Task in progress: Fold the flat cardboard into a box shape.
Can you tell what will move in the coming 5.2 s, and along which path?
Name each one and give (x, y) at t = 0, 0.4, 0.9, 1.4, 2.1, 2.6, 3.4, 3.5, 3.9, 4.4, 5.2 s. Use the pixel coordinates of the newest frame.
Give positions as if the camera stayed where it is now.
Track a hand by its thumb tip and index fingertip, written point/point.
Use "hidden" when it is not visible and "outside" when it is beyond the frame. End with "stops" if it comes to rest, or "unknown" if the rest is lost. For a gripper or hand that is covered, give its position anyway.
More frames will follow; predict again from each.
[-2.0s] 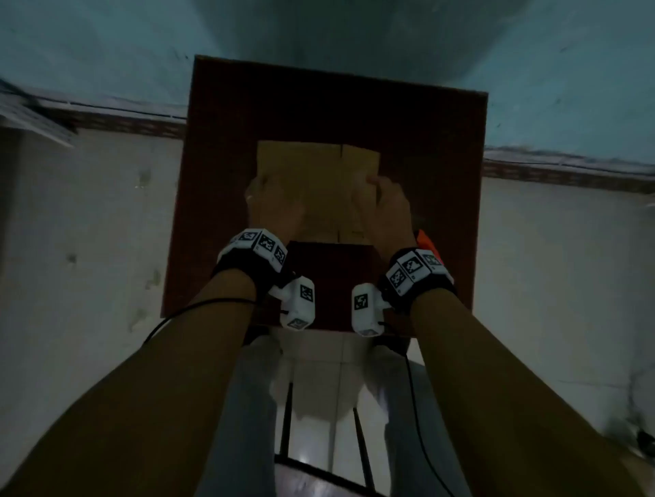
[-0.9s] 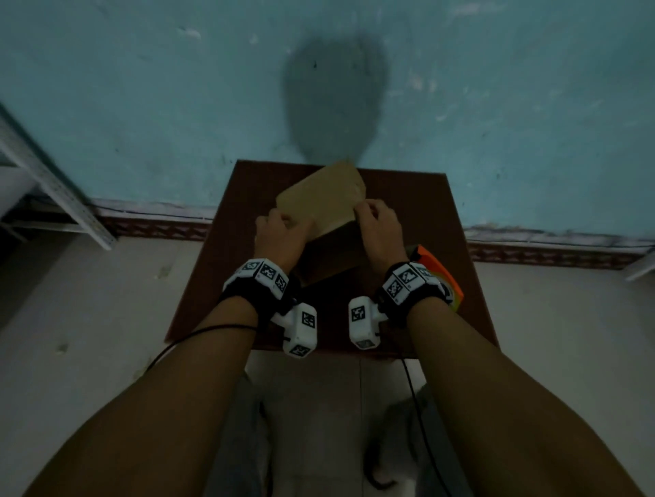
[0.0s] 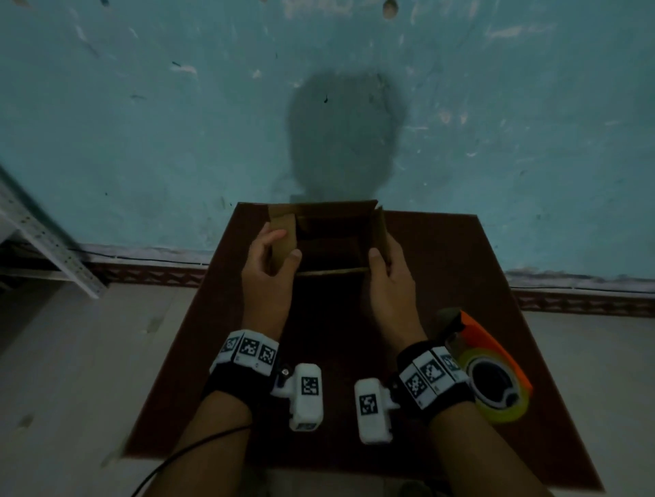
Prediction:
brown cardboard box: (327, 256) (318, 250) (323, 253) (318, 256) (326, 267) (325, 272) (325, 263) (326, 263) (327, 240) (336, 240) (345, 253)
left hand: (294, 251)/(286, 229) (284, 238)/(279, 225) (309, 264)/(292, 229) (292, 242)/(246, 205) (299, 250)/(275, 209) (298, 246)/(279, 233) (277, 238)/(266, 240) (276, 236)/(261, 232) (294, 251)/(276, 216) (316, 279)/(286, 263) (322, 306)/(287, 231)
right hand: (377, 248)/(380, 228) (365, 240)/(364, 224) (355, 247)/(361, 230) (356, 248)/(377, 216) (366, 246)/(383, 207) (371, 250)/(357, 234) (372, 250)/(391, 220) (372, 252)/(379, 226) (374, 257)/(387, 226) (380, 246)/(389, 257) (362, 304)/(389, 247)

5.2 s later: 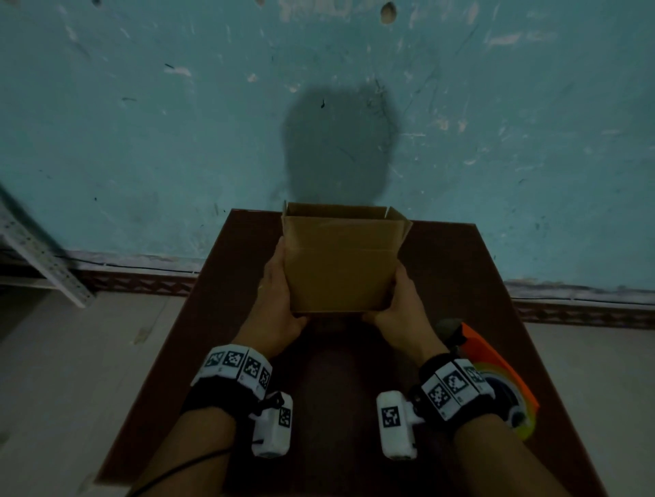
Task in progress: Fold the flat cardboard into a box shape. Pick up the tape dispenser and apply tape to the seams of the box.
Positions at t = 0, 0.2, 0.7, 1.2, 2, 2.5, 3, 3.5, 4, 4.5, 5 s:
brown cardboard box: (342, 261) (341, 252) (332, 254) (335, 263) (334, 263) (328, 266) (321, 268) (316, 260) (305, 258) (298, 267) (287, 269)
orange tape dispenser with tape roll: (495, 380) (495, 380) (495, 380) (495, 380) (495, 380) (495, 380) (495, 380) (495, 380) (495, 380) (486, 380) (431, 367)
left hand: (317, 318)/(281, 239) (310, 301)/(276, 233) (306, 262)/(273, 224) (330, 300)/(298, 228) (285, 241)/(272, 218) (287, 244)/(277, 220) (280, 242)/(273, 216) (336, 258)/(334, 221) (352, 281)/(328, 257) (351, 268)/(327, 250) (344, 262)/(326, 245)
right hand: (359, 315)/(387, 256) (356, 304)/(383, 252) (369, 262)/(383, 236) (375, 266)/(385, 245) (380, 251)/(382, 246) (370, 258)/(367, 254) (375, 272)/(380, 254) (360, 309)/(366, 279) (392, 312)/(402, 273) (456, 364)/(499, 330) (407, 371)/(426, 346)

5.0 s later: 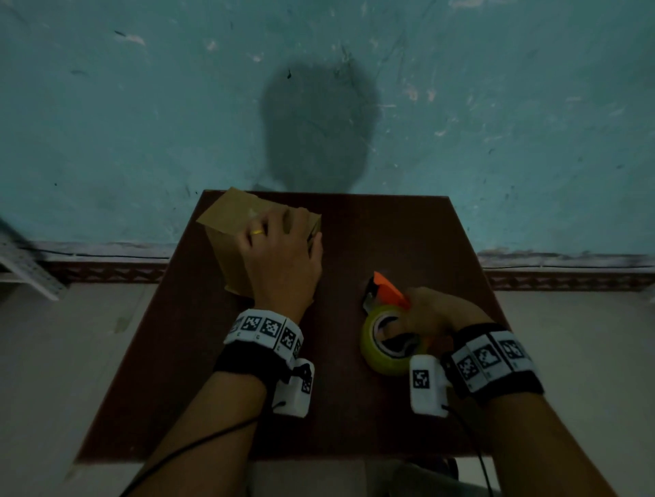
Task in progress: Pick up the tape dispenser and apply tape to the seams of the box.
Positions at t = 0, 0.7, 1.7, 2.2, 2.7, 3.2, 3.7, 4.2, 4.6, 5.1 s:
orange tape dispenser with tape roll: (395, 326) (383, 244) (297, 240) (300, 248) (307, 252) (314, 251) (310, 254) (327, 270) (404, 301) (402, 317)
left hand: (315, 235)/(296, 218) (317, 236)/(296, 226) (325, 243)/(275, 205) (325, 248)/(275, 205) (324, 249)/(306, 226) (320, 247)/(288, 214) (318, 242)/(294, 214) (317, 248)/(292, 214) (311, 242)/(294, 213) (313, 242)/(296, 214)
right hand: (380, 337)/(399, 313) (397, 237)/(416, 234) (350, 264)/(348, 210) (348, 270)/(340, 212) (350, 277)/(347, 217) (353, 272)/(348, 214) (354, 260)/(343, 212) (369, 286)/(352, 230) (439, 320)/(416, 262) (425, 336)/(399, 278)

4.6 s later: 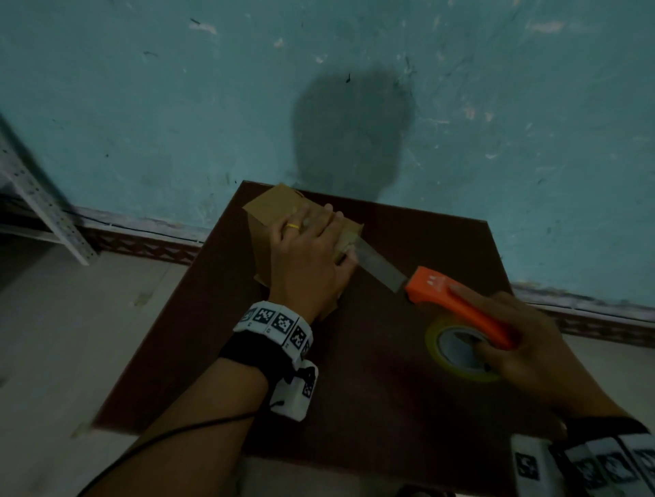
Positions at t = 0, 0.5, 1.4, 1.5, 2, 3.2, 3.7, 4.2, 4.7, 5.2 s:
orange tape dispenser with tape roll: (461, 323) (443, 336) (380, 312) (380, 311) (394, 277) (379, 312) (376, 303) (369, 305) (371, 308) (456, 328)
left hand: (351, 246)/(336, 215) (353, 247)/(338, 216) (327, 301)/(349, 211) (321, 305)/(348, 219) (314, 278)/(326, 202) (319, 295)/(318, 242) (315, 298)/(318, 242) (312, 296)/(317, 247) (319, 290)/(318, 239) (318, 292)/(319, 239)
right hand: (471, 347)/(459, 283) (454, 362)/(436, 297) (381, 323)/(366, 278) (384, 323)/(367, 277) (384, 306)/(380, 253) (363, 333)/(388, 271) (358, 321)/(377, 273) (350, 320)/(364, 271) (352, 328)/(367, 277) (436, 350)/(455, 290)

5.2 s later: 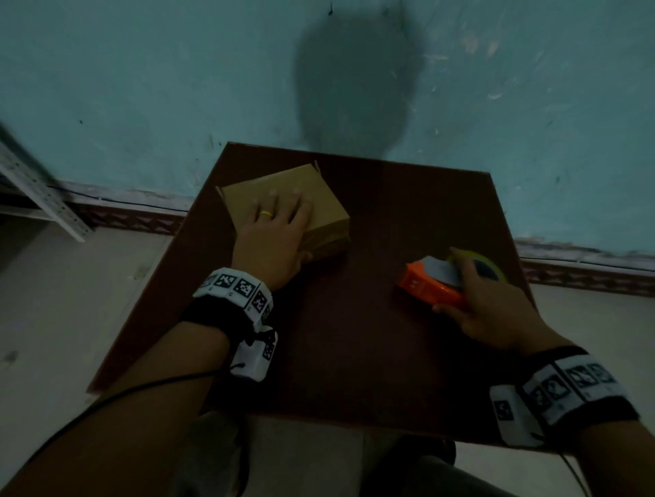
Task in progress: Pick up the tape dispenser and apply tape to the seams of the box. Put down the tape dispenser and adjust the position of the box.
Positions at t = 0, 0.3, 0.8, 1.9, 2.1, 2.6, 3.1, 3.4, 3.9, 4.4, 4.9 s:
brown cardboard box: (287, 211) (290, 214) (294, 222) (293, 217) (293, 218) (293, 222) (291, 216) (291, 216) (293, 218) (318, 210) (340, 207)
orange tape dispenser with tape roll: (452, 283) (449, 273) (437, 260) (386, 264) (385, 265) (385, 264) (440, 259) (448, 260) (450, 265) stops
left hand: (309, 254)/(307, 197) (310, 258)/(312, 198) (309, 269)/(319, 207) (343, 265)/(329, 208) (340, 258)/(331, 210) (338, 256)/(331, 212) (337, 259)/(327, 206) (342, 226)/(306, 192) (239, 210)/(235, 221) (263, 232)/(275, 222) (293, 232)/(284, 204)
right hand: (432, 306)/(453, 245) (424, 288)/(446, 236) (410, 270)/(433, 228) (361, 277)/(376, 230) (359, 278)/(375, 232) (355, 265)/(380, 225) (405, 258)/(443, 227) (402, 253)/(447, 221) (317, 232)/(328, 240) (358, 256)/(368, 211) (357, 251)/(383, 219)

